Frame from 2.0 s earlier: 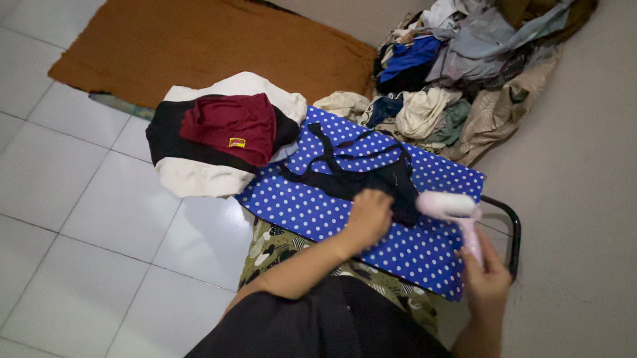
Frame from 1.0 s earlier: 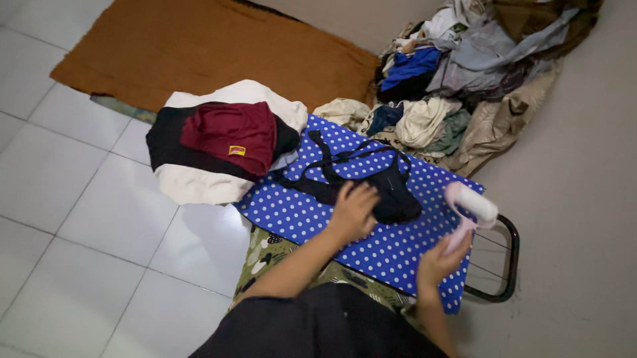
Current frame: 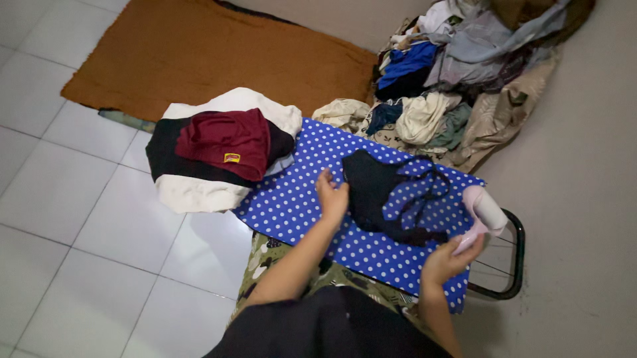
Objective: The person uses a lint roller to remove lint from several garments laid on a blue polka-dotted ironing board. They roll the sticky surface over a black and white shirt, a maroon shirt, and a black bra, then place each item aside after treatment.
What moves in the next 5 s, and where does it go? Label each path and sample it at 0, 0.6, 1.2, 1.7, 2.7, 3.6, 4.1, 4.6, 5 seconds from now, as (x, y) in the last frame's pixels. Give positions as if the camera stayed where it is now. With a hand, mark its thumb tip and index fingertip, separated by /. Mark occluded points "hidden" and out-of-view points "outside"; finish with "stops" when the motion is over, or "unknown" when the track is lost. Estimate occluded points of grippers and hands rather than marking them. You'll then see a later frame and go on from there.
pink and white lint roller: (482, 216) (399, 190) (373, 190) (440, 203) (478, 201) (394, 217) (507, 216) (436, 209) (383, 183)
black bra: (380, 195) (369, 191) (364, 196) (363, 196) (371, 181) (371, 190) (388, 188) (381, 191) (376, 179)
left hand: (344, 180)/(327, 163) (355, 191)/(348, 184) (342, 197)/(339, 171) (342, 175)/(322, 150) (381, 242)/(396, 220) (370, 238)/(347, 183) (422, 214)/(417, 209) (357, 197)/(337, 175) (364, 215)/(348, 180)
right hand: (460, 235)/(484, 230) (407, 221)/(417, 205) (383, 206)/(384, 189) (450, 234)/(461, 210) (484, 244)/(502, 220) (406, 239)/(408, 221) (511, 259)/(523, 240) (450, 244)/(460, 221) (393, 203)/(395, 185)

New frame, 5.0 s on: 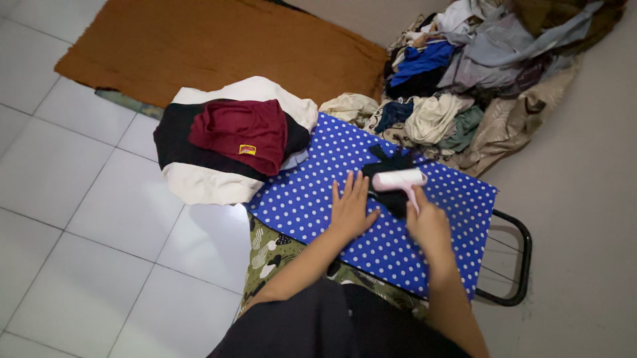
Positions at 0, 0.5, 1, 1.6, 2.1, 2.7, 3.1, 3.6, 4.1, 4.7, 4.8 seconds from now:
pink and white lint roller: (400, 183) (421, 222) (523, 231) (545, 236) (383, 170) (392, 201) (385, 186) (391, 200) (387, 192) (496, 195) (493, 197)
black bra: (393, 181) (393, 181) (429, 177) (403, 203) (391, 203) (389, 201) (387, 200) (388, 203) (380, 194) (374, 163) (380, 176)
left hand: (377, 213)/(363, 176) (365, 184)/(364, 165) (469, 183)/(478, 173) (365, 161)/(354, 142) (349, 183)/(343, 166) (347, 181)/(346, 163) (355, 199)/(351, 192) (351, 183)/(338, 171) (331, 163)/(325, 160) (405, 213)/(410, 196) (410, 232)/(411, 217)
right hand: (409, 204)/(413, 186) (440, 240)/(441, 220) (526, 272)/(538, 256) (536, 277)/(553, 261) (387, 193)/(392, 175) (404, 223)/(406, 202) (394, 206)/(397, 186) (400, 221)/(403, 200) (400, 213)/(401, 192) (500, 233)/(514, 214) (499, 236)/(511, 216)

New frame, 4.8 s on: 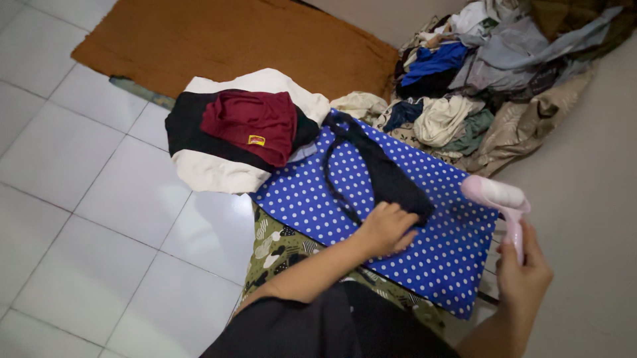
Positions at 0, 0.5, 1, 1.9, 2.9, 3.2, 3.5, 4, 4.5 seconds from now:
pink and white lint roller: (501, 202) (415, 193) (410, 178) (531, 219) (377, 154) (386, 191) (377, 165) (397, 203) (497, 212)
black bra: (386, 177) (380, 175) (379, 173) (467, 185) (395, 186) (389, 185) (391, 190) (391, 187) (378, 184)
left hand: (415, 235)/(417, 219) (384, 218)/(374, 186) (384, 214)/(372, 182) (464, 182)/(486, 146) (350, 187)/(346, 154) (349, 188)/(340, 155) (347, 188)/(341, 153) (347, 182)/(340, 153) (343, 148)/(346, 140)
right hand: (506, 242)/(519, 222) (419, 220)/(425, 202) (417, 203)/(425, 184) (515, 254)/(538, 244) (381, 178)/(387, 160) (395, 209)/(397, 189) (385, 183)/(388, 166) (414, 222)/(415, 202) (505, 252)/(517, 234)

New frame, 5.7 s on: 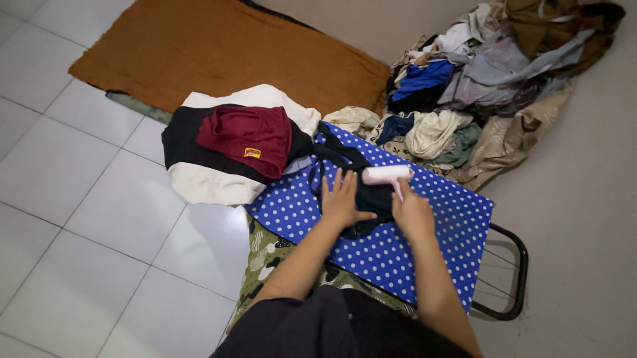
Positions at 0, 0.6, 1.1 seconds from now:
pink and white lint roller: (389, 177) (387, 183) (401, 217)
right hand: (394, 194)/(398, 178) (393, 204)/(398, 185) (419, 239)/(422, 220)

